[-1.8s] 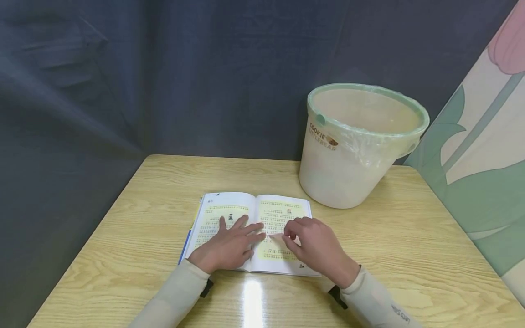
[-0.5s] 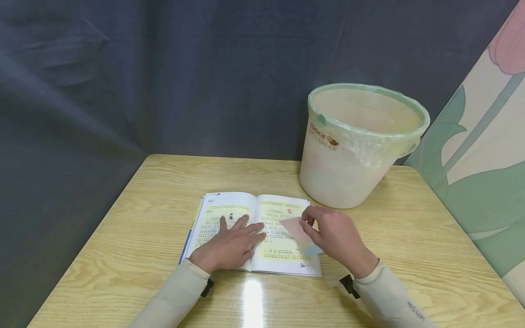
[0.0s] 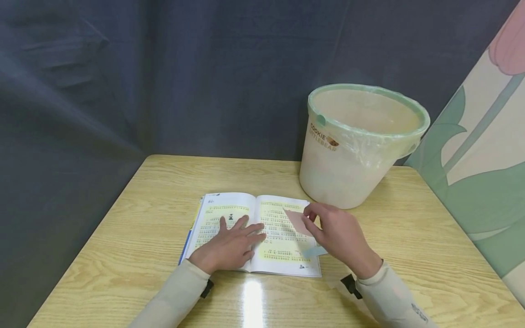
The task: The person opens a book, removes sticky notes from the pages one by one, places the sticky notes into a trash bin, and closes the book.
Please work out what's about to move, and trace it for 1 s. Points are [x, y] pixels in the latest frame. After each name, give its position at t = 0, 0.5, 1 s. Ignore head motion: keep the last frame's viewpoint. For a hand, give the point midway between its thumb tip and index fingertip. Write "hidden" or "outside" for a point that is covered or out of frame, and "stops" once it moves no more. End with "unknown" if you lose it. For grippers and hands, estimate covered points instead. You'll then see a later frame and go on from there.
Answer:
pink sticky note: [299, 221] [298, 210] [313, 176]
right hand: [311, 220] [314, 211] [338, 182]

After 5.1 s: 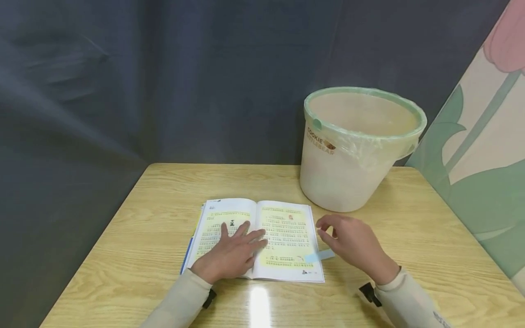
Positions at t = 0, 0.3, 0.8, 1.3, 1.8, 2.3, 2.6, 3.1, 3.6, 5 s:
light blue sticky note strip: [320, 256] [320, 256] [319, 255] [317, 254] [314, 254] [310, 259] [310, 260] [310, 261] [312, 264] [313, 234]
right hand: [324, 232] [323, 244] [329, 254] [333, 253] [330, 247] [325, 263] [327, 270] [330, 274] [331, 275] [330, 238]

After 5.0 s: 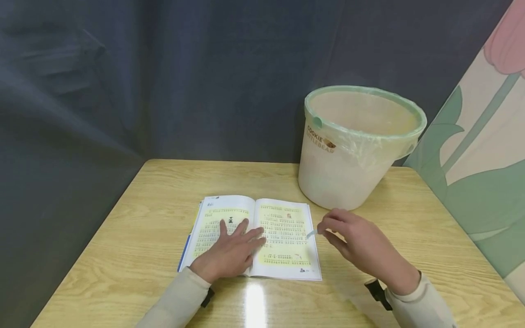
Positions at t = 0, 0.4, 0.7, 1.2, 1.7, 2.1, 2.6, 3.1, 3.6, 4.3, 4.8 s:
light blue sticky note strip: [313, 233] [316, 221] [325, 207] [347, 173] [372, 140] [381, 132] [378, 134] hidden hidden hidden hidden
right hand: [329, 236] [334, 228] [345, 216] [368, 182] [398, 149] [403, 138] [395, 136] [396, 140] [391, 154] [315, 233] [310, 260]

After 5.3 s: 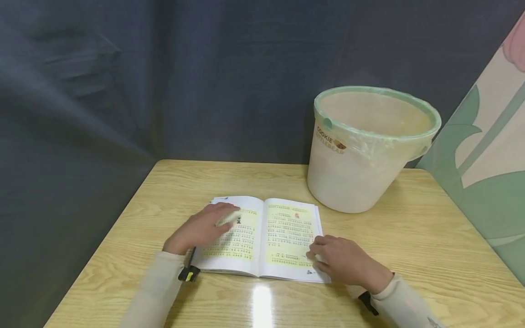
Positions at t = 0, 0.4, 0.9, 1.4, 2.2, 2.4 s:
left hand: [242, 217] [204, 196] [202, 198] [212, 201] [228, 191] unknown
right hand: [318, 261] [317, 261] [317, 261] [321, 246] [328, 230] unknown

